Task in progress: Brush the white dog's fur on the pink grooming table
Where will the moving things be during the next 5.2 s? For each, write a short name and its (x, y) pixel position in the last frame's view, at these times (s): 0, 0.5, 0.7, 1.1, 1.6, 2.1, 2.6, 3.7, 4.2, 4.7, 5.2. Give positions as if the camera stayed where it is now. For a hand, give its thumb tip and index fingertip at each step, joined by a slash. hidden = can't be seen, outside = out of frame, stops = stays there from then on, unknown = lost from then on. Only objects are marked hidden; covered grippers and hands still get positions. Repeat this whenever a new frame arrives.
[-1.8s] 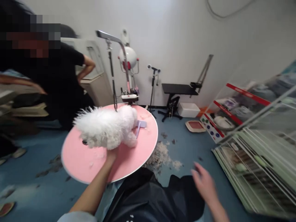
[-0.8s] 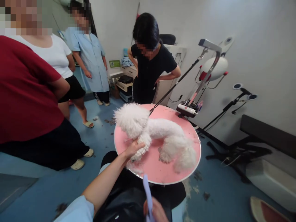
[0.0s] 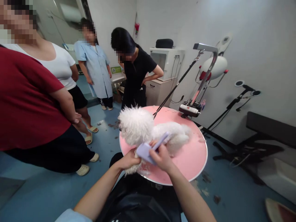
lavender slicker brush: (151, 149) (152, 156) (161, 147) (159, 149) (153, 166) (169, 161) (183, 157) (171, 168) (197, 160) (191, 160) (175, 161)
fluffy white dog: (150, 131) (151, 130) (148, 129) (148, 130) (147, 131) (149, 132) (151, 135) hidden (157, 134) (155, 134) (152, 132)
left hand: (142, 160)/(147, 152) (143, 162)/(147, 154) (143, 162)/(146, 155) (139, 167)/(142, 162) (134, 166)/(134, 167) (143, 170)/(144, 160) (144, 173)/(147, 159) unknown
right hand: (157, 143)/(158, 141) (158, 146)/(160, 143) (155, 149)/(157, 146) (158, 148)/(160, 146) (159, 154)/(162, 153) (164, 152)/(166, 153) (169, 153)/(173, 154) (171, 164)/(172, 161) (178, 157)/(183, 155) (180, 161)/(185, 159) (177, 163)/(182, 161)

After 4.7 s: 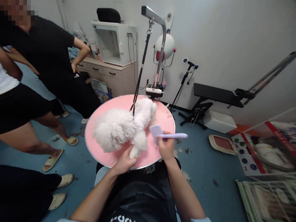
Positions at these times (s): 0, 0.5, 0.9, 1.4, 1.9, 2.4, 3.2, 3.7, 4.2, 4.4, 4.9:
lavender slicker brush: (165, 135) (153, 142) (167, 143) (175, 151) (170, 155) (160, 147) (149, 150) (149, 154) (149, 158) (173, 158) (180, 161)
fluffy white dog: (127, 126) (124, 125) (128, 127) (125, 131) (124, 130) (124, 129) (132, 129) (130, 129) (131, 129) (131, 130) (131, 133)
left hand: (137, 159)/(140, 146) (136, 162)/(141, 149) (143, 162)/(144, 149) (144, 166)/(144, 151) (142, 169)/(142, 155) (141, 174)/(141, 164) (141, 179)/(148, 171) (140, 183)/(148, 176) (140, 183)/(148, 175) (140, 182)/(139, 165) (139, 178)/(137, 161)
right hand: (155, 142)/(158, 138) (153, 145)/(156, 140) (156, 145)/(160, 141) (161, 153)/(166, 150) (162, 158)/(167, 155) (156, 154)/(161, 149) (146, 160)/(149, 155) (150, 162)/(154, 156) (152, 162)/(156, 156) (159, 158)/(164, 151) (164, 160)/(170, 154)

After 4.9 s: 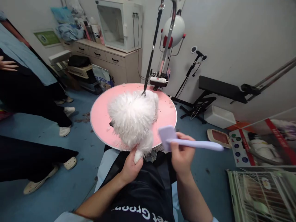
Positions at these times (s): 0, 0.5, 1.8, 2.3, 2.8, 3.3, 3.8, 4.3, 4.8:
lavender slicker brush: (181, 141) (180, 138) (168, 137) (162, 140) (155, 148) (160, 151) (158, 152) (176, 145) (178, 141)
left hand: (142, 156)/(140, 142) (142, 157)/(140, 144) (137, 150)/(140, 153) (144, 159)/(143, 143) (146, 158)/(145, 144) (147, 158)/(147, 143) (146, 157)/(145, 142) stops
right hand: (167, 140)/(173, 136) (166, 140)/(171, 135) (163, 142)/(167, 139) (161, 143)/(164, 138) (159, 144)/(161, 140) (163, 144)/(165, 140) (164, 144)/(166, 140) (166, 144)/(168, 140) (166, 143)/(169, 139)

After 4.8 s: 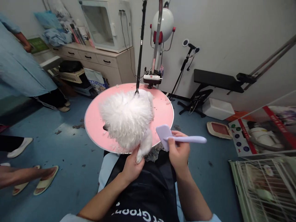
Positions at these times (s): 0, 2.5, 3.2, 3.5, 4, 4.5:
lavender slicker brush: (175, 139) (150, 190) (134, 143) (134, 142) (133, 149) (141, 155)
fluffy white dog: (129, 118) (139, 111) (132, 112) (128, 112) (127, 112) (132, 115)
left hand: (143, 156)/(141, 143) (153, 139)/(155, 141) (150, 149)/(151, 143) (151, 151)/(150, 143) (150, 158)/(149, 149) (153, 161)/(151, 151)
right hand: (163, 142)/(165, 138) (143, 187)/(145, 183) (139, 147)/(139, 142) (136, 146)/(136, 142) (138, 143)/(140, 140) (144, 145)/(146, 142)

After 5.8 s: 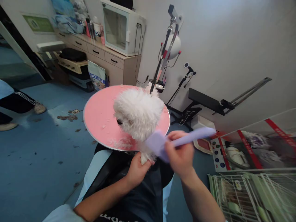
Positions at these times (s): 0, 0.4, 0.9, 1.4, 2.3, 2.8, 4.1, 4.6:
lavender slicker brush: (172, 143) (161, 139) (155, 145) (157, 152) (163, 140) (160, 149) (178, 139) (178, 136)
left hand: (154, 161)/(151, 154) (154, 158)/(152, 152) (153, 157)/(151, 151) (155, 157)/(153, 153) (156, 154)/(154, 149) (154, 159)/(154, 152) (149, 166)/(140, 171) (146, 164)/(137, 169)
right hand: (164, 137)/(166, 136) (162, 140)/(164, 138) (158, 141)/(161, 140) (162, 139)/(163, 138) (164, 138)/(165, 136) (166, 136)/(168, 135) (169, 136)/(171, 135) (171, 136)/(172, 136)

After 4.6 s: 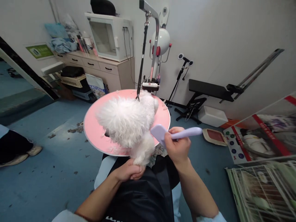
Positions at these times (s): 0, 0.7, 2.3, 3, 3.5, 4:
lavender slicker brush: (171, 135) (155, 147) (152, 157) (161, 171) (159, 166) (149, 170)
fluffy white dog: (129, 120) (130, 120) (132, 121) (134, 118) (136, 115) (131, 116)
left hand: (143, 168)/(134, 174) (143, 168)/(134, 174) (150, 166)/(150, 160) unknown
right hand: (164, 136)/(166, 136) (159, 141)/(160, 139) (158, 143)/(158, 142) (162, 156)/(157, 160) (157, 148)/(155, 153) (151, 174)/(151, 164)

